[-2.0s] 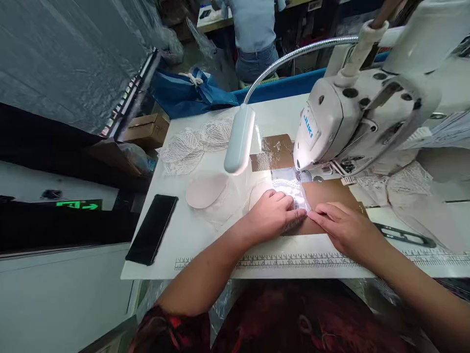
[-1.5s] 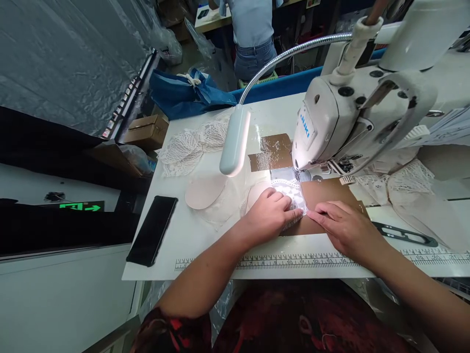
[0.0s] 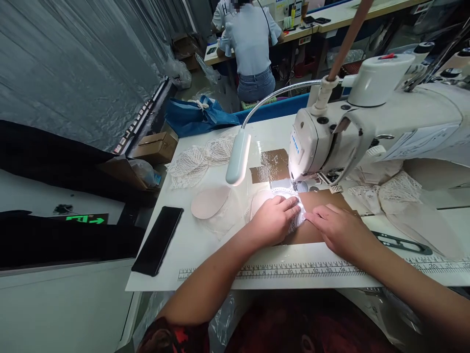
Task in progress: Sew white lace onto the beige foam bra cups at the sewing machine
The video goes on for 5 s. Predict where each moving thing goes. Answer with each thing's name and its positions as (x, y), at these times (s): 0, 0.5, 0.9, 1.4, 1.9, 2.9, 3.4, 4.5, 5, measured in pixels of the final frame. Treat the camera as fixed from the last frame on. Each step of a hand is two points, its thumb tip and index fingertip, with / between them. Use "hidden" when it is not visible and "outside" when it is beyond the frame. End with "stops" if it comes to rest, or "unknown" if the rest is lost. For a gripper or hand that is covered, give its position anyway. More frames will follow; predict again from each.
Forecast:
beige foam bra cup with white lace: (278, 206) (273, 194) (271, 189) (268, 183) (268, 184) (281, 217) (281, 216) (279, 205) (275, 196)
left hand: (291, 220)/(300, 208) (288, 210)/(297, 201) (287, 205)/(296, 200) (282, 194)/(293, 190) (280, 195)/(288, 186) (289, 209)/(296, 200) (292, 210)/(295, 198) (288, 205)/(295, 196) (287, 200)/(294, 192)
right hand: (325, 222)/(308, 220) (314, 211)/(305, 214) (313, 207)/(300, 203) (313, 202)/(296, 195) (312, 202)/(296, 194) (310, 204)/(299, 203) (310, 202)/(298, 198) stops

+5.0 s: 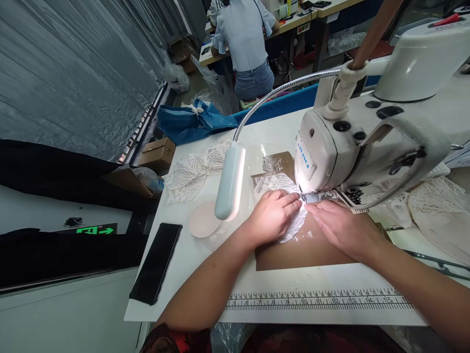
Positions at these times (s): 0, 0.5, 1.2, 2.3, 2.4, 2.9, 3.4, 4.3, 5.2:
beige foam bra cup with white lace: (281, 208) (281, 204) (280, 200) (282, 198) (282, 199) (281, 196) (280, 193) (274, 188) (260, 184)
beige foam bra cup with white lace: (209, 222) (209, 222) (209, 222) (209, 222) (209, 222) (209, 222) (209, 222) (209, 222) (309, 244)
left hand: (296, 214)/(303, 203) (302, 229)/(306, 217) (303, 225)/(305, 211) (303, 219)/(302, 218) (304, 221)/(302, 220) (307, 222)/(303, 214) (304, 218)/(301, 208) (267, 198)/(253, 179) (339, 307)/(325, 272)

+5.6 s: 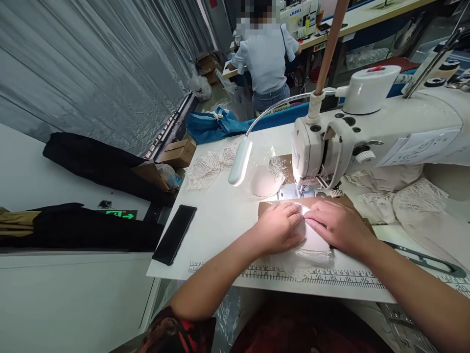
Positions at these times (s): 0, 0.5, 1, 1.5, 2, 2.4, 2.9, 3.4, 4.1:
beige foam bra cup with white lace: (305, 235) (298, 233) (291, 229) (287, 224) (284, 224) (283, 221) (282, 219) (283, 217) (283, 209)
left hand: (305, 240)/(305, 218) (302, 231)/(300, 200) (295, 224)/(300, 196) (302, 223)/(303, 207) (298, 219)/(301, 209) (298, 214)/(299, 204) (298, 214)/(304, 206) (298, 213)/(303, 202) (295, 205)/(302, 199)
right hand: (310, 218)/(308, 222) (310, 208)/(303, 205) (310, 203)/(305, 201) (317, 204)/(306, 202) (316, 207)/(304, 207) (317, 205)/(302, 199) (318, 205)/(302, 201) stops

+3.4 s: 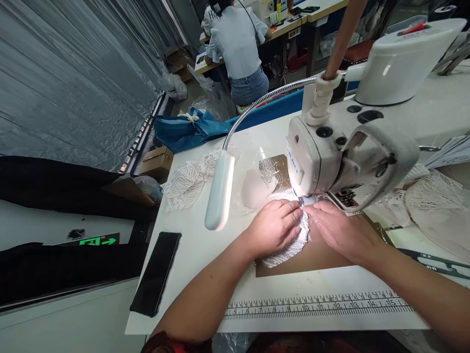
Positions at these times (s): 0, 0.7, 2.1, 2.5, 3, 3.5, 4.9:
beige foam bra cup with white lace: (284, 230) (283, 220) (278, 207) (278, 202) (276, 201) stops
left hand: (303, 229)/(306, 213) (298, 219)/(304, 209) (295, 224)/(303, 211) (302, 227)/(303, 207) (306, 230)/(301, 209) (298, 220)/(289, 226) (301, 229)/(302, 223)
right hand: (320, 216)/(302, 211) (323, 218)/(305, 213) (322, 219)/(304, 212) (324, 218)/(307, 212) (325, 225)/(311, 224) (324, 225)/(311, 224) (325, 229)/(309, 225)

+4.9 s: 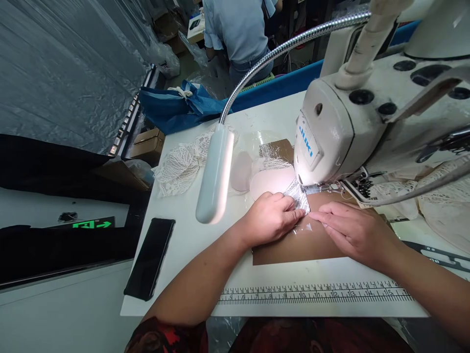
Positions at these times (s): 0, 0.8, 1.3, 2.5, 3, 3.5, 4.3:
beige foam bra cup with white lace: (275, 186) (275, 185) (270, 182) (277, 210) (276, 209) (275, 206) (269, 186)
left hand: (302, 219)/(302, 213) (302, 211)/(305, 198) (296, 204)/(302, 195) (309, 218)/(306, 201) (310, 220)/(307, 201) (307, 216)/(307, 202) (289, 202)/(298, 190)
right hand: (328, 219)/(310, 216) (328, 216)/(310, 213) (329, 205)/(306, 195) (323, 232)/(317, 232) (324, 230)/(326, 237) (323, 227)/(322, 231) (319, 210)/(307, 200)

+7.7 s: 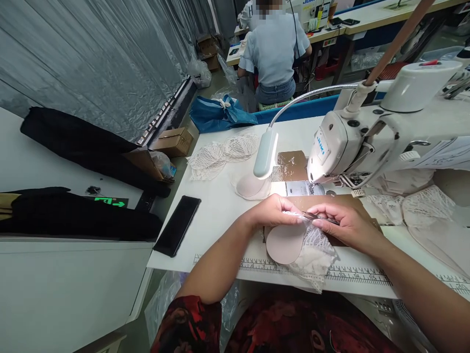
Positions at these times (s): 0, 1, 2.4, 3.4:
beige foam bra cup with white lace: (297, 246) (302, 248) (305, 253) (311, 247)
left hand: (306, 224)/(306, 221) (306, 222)/(303, 221) (305, 233)/(308, 224) (308, 222)/(296, 227)
right hand: (312, 221)/(306, 215) (308, 221)/(304, 218) (302, 223)/(295, 213) (323, 217)/(311, 210)

